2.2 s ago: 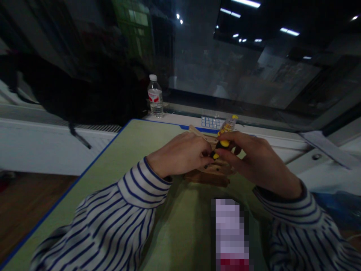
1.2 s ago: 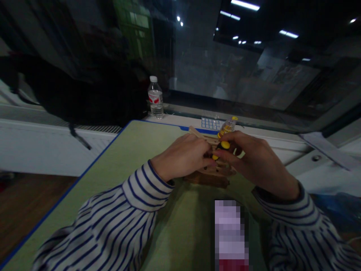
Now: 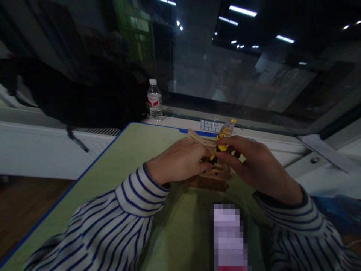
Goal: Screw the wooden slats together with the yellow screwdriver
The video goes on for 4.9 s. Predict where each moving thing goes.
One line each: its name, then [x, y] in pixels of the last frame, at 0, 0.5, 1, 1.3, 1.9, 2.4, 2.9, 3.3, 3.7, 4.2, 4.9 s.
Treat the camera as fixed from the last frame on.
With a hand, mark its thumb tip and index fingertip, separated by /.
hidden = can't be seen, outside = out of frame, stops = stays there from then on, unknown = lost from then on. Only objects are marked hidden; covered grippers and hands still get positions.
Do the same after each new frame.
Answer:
left hand: [209, 164]/[209, 165] [215, 166]/[210, 164] [216, 167]/[210, 164] [214, 166]/[210, 161] [211, 164]/[212, 163] [210, 163]/[209, 165] [216, 168]/[209, 166] [212, 164]/[207, 164] [211, 164]/[207, 166] [209, 165]/[209, 167] [217, 169]/[207, 165]

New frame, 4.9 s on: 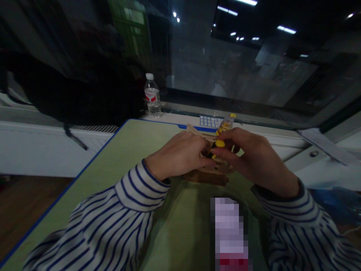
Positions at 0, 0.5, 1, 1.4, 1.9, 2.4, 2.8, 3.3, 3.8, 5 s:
left hand: [217, 164]/[206, 160] [212, 159]/[205, 160] [211, 160]/[204, 163] [209, 160]/[204, 163] [214, 162]/[204, 162] [214, 162]/[205, 161] [209, 160]/[206, 162] [210, 162]/[206, 165] [215, 163]/[206, 160] [210, 162]/[204, 166]
right hand: [215, 152]/[216, 145] [217, 154]/[213, 135] [219, 155]/[210, 139] [217, 155]/[210, 144] [214, 156]/[211, 146] [212, 155]/[214, 145] [217, 156]/[211, 138] [218, 156]/[210, 146] [214, 157]/[213, 147] [216, 158]/[208, 147]

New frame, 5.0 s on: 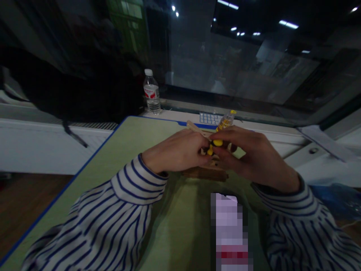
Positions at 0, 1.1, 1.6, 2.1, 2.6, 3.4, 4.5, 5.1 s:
left hand: [210, 158]/[204, 161] [213, 157]/[206, 158] [213, 160]/[205, 162] [216, 158]/[209, 157] [217, 160]/[204, 158] [211, 157]/[207, 160] [216, 158]/[205, 159] [210, 155]/[205, 159]
right hand: [216, 153]/[208, 142] [212, 153]/[212, 138] [217, 154]/[209, 143] [213, 153]/[213, 143] [211, 154]/[217, 145] [217, 152]/[211, 140] [212, 154]/[216, 144] [218, 152]/[210, 143]

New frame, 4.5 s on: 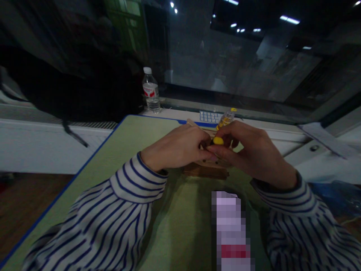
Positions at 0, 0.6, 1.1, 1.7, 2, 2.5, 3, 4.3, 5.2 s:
left hand: [216, 156]/[204, 157] [210, 153]/[205, 157] [209, 151]/[203, 156] [209, 150]/[203, 157] [212, 153]/[204, 157] [210, 152]/[206, 156] stops
right hand: [211, 152]/[215, 142] [217, 150]/[209, 140] [216, 149]/[212, 140] [214, 147]/[212, 137] [212, 147]/[215, 138] [221, 147]/[209, 135] [217, 146]/[211, 137] [217, 147]/[210, 138] [218, 147]/[207, 137]

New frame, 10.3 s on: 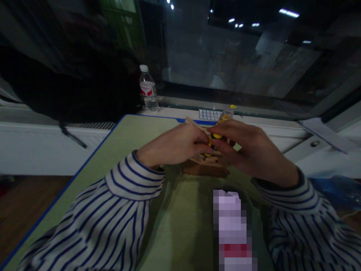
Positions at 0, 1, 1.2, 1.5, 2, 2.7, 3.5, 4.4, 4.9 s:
left hand: [209, 148]/[207, 155] [212, 153]/[208, 157] [212, 152]/[209, 158] [213, 152]/[209, 157] [209, 155]/[209, 153] stops

